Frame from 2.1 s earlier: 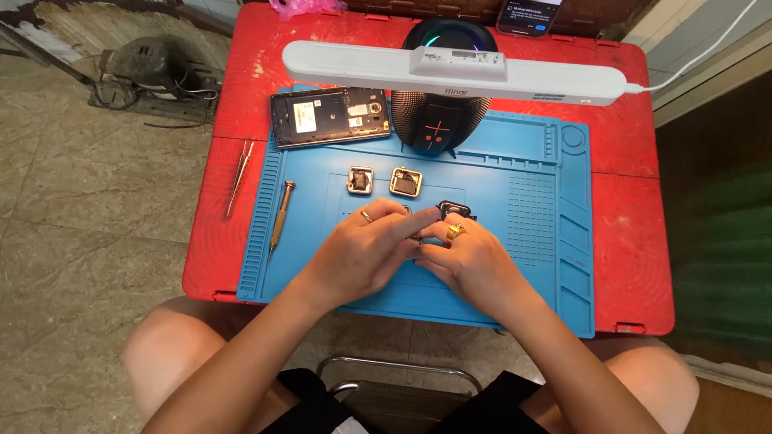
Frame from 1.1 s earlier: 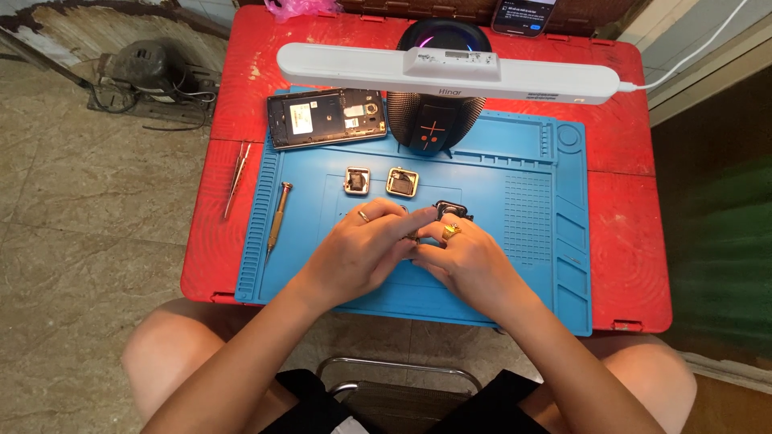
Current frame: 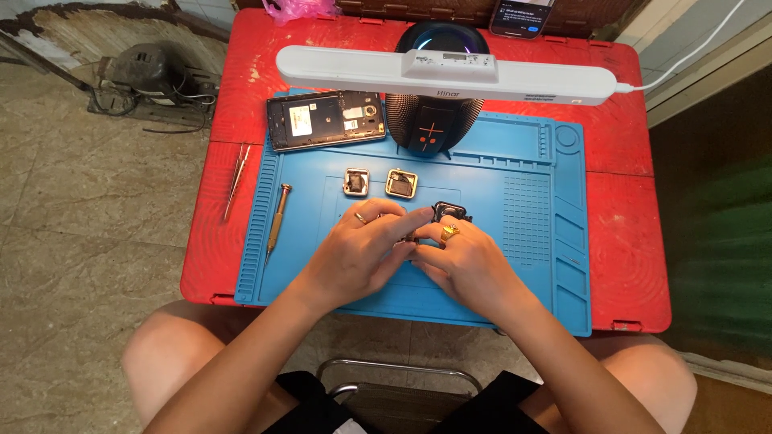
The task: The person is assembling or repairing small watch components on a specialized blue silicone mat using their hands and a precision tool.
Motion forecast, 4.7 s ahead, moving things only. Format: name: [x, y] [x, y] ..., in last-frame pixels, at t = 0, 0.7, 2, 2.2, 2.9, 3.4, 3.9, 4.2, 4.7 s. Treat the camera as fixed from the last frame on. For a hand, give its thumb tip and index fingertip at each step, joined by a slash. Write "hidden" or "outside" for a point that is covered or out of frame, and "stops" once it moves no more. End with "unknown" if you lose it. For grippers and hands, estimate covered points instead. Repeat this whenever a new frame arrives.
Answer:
gold precision screwdriver: [409, 239] [408, 239] [407, 239] [407, 239] [407, 235] [399, 232] [357, 192] [350, 195] [338, 187]
left hand: [410, 241]/[428, 210] [408, 237]/[431, 209] [410, 240]/[425, 211] [412, 240]/[429, 211] [408, 239]/[427, 205] [406, 237]/[414, 199] [365, 212]/[369, 177] [360, 210]/[355, 200] [347, 206]/[341, 184]
right hand: [417, 252]/[414, 258] [414, 250]/[419, 262] [413, 251]/[416, 261] [415, 251]/[417, 260] [414, 254]/[416, 260] [414, 255]/[419, 260] [418, 258]/[415, 248] [421, 260]/[417, 245] [431, 257]/[435, 245]

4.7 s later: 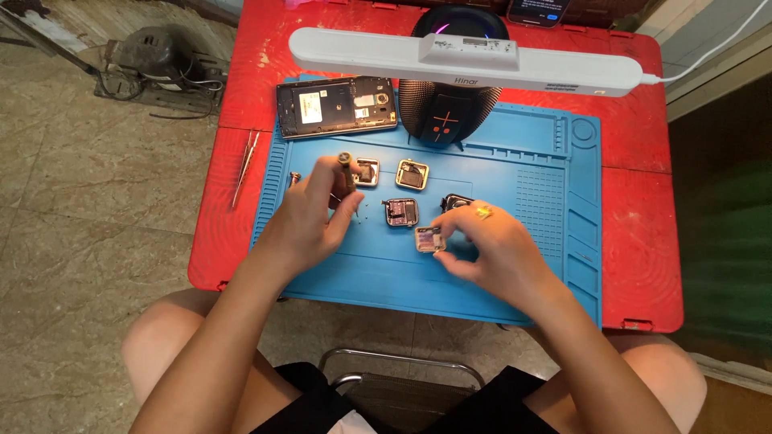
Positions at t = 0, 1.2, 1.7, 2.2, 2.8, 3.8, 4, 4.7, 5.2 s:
gold precision screwdriver: [349, 176] [325, 162] [339, 167] [332, 161] [342, 167] [376, 188] [391, 196] [404, 204] [405, 206]
silver watch casing with pink internals: [429, 239] [493, 178] stops
black smartwatch body: [460, 206] [459, 210] [417, 246] stops
left hand: [357, 195]/[352, 173] [336, 172]/[331, 149] [348, 180]/[346, 158] [346, 174]/[334, 150] [355, 178]/[343, 160] [387, 201]/[372, 160] [400, 203]/[381, 156] [415, 218]/[399, 170] [415, 219]/[406, 174]
right hand: [440, 250]/[446, 237] [464, 225]/[466, 211] [428, 259]/[439, 256] [426, 259]/[438, 255] [430, 240]/[439, 246] [453, 249]/[444, 223] [444, 236]/[440, 219] [435, 232]/[438, 237] [437, 234]/[440, 240]

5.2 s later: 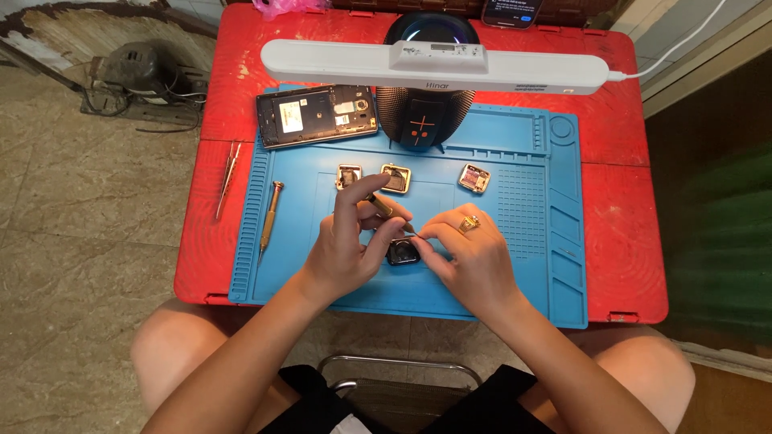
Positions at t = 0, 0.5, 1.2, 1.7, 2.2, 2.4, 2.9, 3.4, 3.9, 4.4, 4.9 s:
gold precision screwdriver: [386, 210] [386, 210] [391, 217] [392, 218] [392, 218] [401, 221] [401, 220] [402, 222] [404, 223] [404, 224] [390, 219]
left hand: [397, 222]/[385, 178] [396, 222]/[388, 180] [397, 225]/[395, 186] [401, 228]/[398, 190] [401, 229]/[394, 189] [407, 229]/[409, 195] [408, 228]/[412, 192] [410, 231]/[413, 195] [411, 233]/[416, 198] [413, 233]/[420, 200] [396, 224]/[405, 191]
right hand: [421, 236]/[424, 242] [422, 236]/[423, 242] [423, 234]/[426, 238] [422, 236]/[426, 239] [420, 262]/[428, 238] stops

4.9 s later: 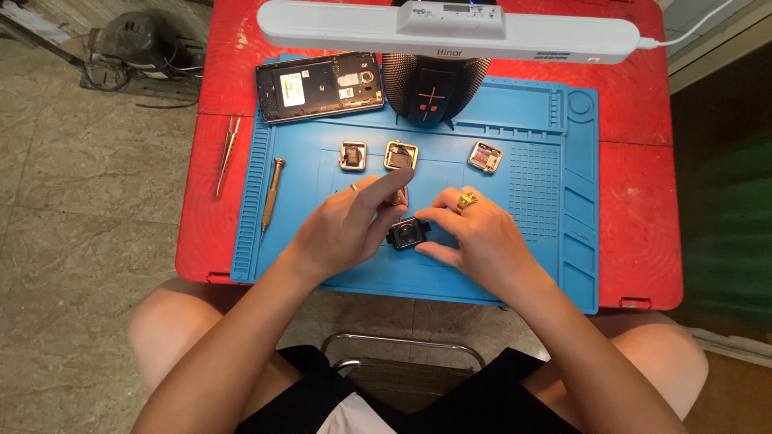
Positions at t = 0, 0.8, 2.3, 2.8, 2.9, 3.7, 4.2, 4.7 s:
left hand: [402, 204]/[411, 169] [403, 210]/[415, 178] [412, 218]/[428, 191] [409, 216]/[431, 195] [409, 215]/[431, 194] [411, 218]/[429, 192] [402, 207]/[425, 188] [410, 213]/[423, 183]

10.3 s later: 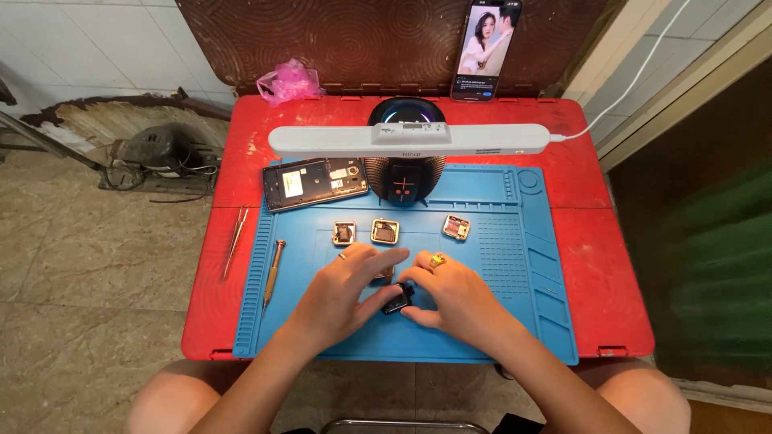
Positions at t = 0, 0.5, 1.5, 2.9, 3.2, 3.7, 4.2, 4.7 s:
gold precision screwdriver: hidden hidden hidden [317, 228] [321, 229] [364, 262] stops
left hand: [392, 283]/[405, 253] [387, 280]/[406, 248] [393, 282]/[403, 249] [324, 234]/[313, 194] [333, 232]/[309, 191] [379, 265]/[354, 225] [380, 266]/[357, 229] [380, 272]/[360, 238]
right hand: [406, 310]/[405, 285] [408, 309]/[407, 284] [405, 311]/[405, 285] [408, 309]/[408, 284] [407, 310]/[408, 283] [396, 294]/[397, 292] [403, 291]/[403, 301] [403, 292]/[408, 305]

